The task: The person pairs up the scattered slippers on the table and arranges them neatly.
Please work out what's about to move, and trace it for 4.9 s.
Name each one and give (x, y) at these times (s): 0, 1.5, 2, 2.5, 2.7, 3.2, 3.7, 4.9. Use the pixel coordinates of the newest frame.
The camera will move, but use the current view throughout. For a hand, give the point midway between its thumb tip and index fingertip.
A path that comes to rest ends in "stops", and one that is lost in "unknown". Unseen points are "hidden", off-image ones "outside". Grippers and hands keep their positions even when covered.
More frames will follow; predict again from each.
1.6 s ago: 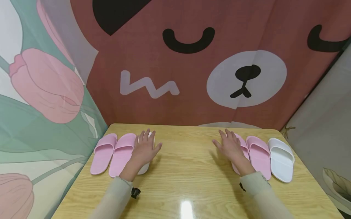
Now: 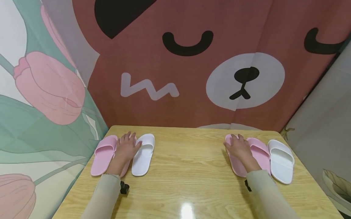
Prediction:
left hand: (139, 137) (132, 140) (134, 141) (135, 142) (134, 142) stops

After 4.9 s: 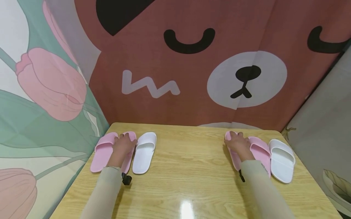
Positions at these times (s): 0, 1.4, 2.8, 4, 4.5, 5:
pink slipper: (125, 153) (131, 147) (148, 145) (163, 143) (169, 143) (174, 142)
pink slipper: (236, 153) (232, 148) (227, 145) (222, 144) (218, 144) (212, 144)
left hand: (133, 138) (139, 131) (154, 128) (168, 126) (175, 126) (180, 126)
right hand: (230, 136) (226, 131) (222, 129) (217, 129) (213, 129) (208, 129)

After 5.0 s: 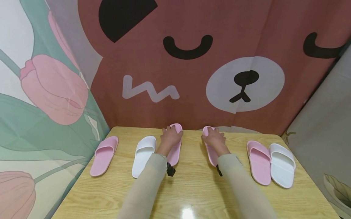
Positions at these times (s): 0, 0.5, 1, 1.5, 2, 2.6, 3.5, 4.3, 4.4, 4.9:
pink slipper: (174, 145) (179, 146) (184, 148) stops
pink slipper: (212, 147) (209, 147) (207, 148) stops
left hand: (179, 129) (185, 130) (188, 132) (190, 133) (190, 134) (186, 134) (176, 137) unknown
right hand: (207, 132) (205, 132) (203, 133) (200, 133) (200, 134) (202, 135) (212, 131) (217, 130) (217, 131) (221, 132)

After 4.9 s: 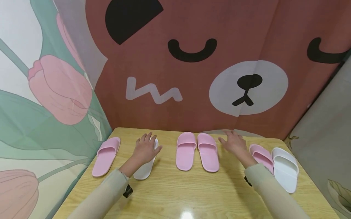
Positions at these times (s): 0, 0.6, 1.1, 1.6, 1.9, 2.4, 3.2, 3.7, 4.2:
right hand: (224, 134) (232, 136) (239, 139) (246, 141) (249, 142) (253, 143) (264, 146) (269, 148) (273, 150)

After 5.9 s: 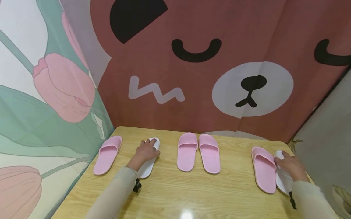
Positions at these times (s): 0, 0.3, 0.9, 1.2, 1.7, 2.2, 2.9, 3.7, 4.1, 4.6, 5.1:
white slipper: (148, 159) (148, 158) (149, 158) (149, 158) (149, 158) (148, 157) (146, 156) (146, 154) stops
white slipper: (286, 173) (286, 173) (286, 173) (285, 172) (285, 172) (288, 172) (283, 167) (275, 161) (270, 160) (263, 157) (252, 155)
left hand: (159, 146) (159, 146) (159, 146) (158, 146) (158, 145) (158, 145) (155, 142) (154, 139) stops

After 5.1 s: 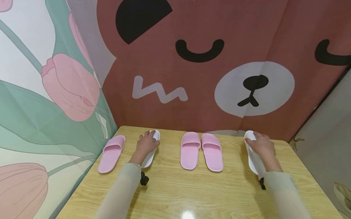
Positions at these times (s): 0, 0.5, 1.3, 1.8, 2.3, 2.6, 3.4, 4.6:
white slipper: (255, 153) (244, 151) (228, 147) (218, 145) (211, 145) (204, 144) (190, 143) (182, 143)
right hand: (253, 136) (241, 133) (225, 129) (216, 128) (208, 127) (201, 126) (187, 126) (177, 127)

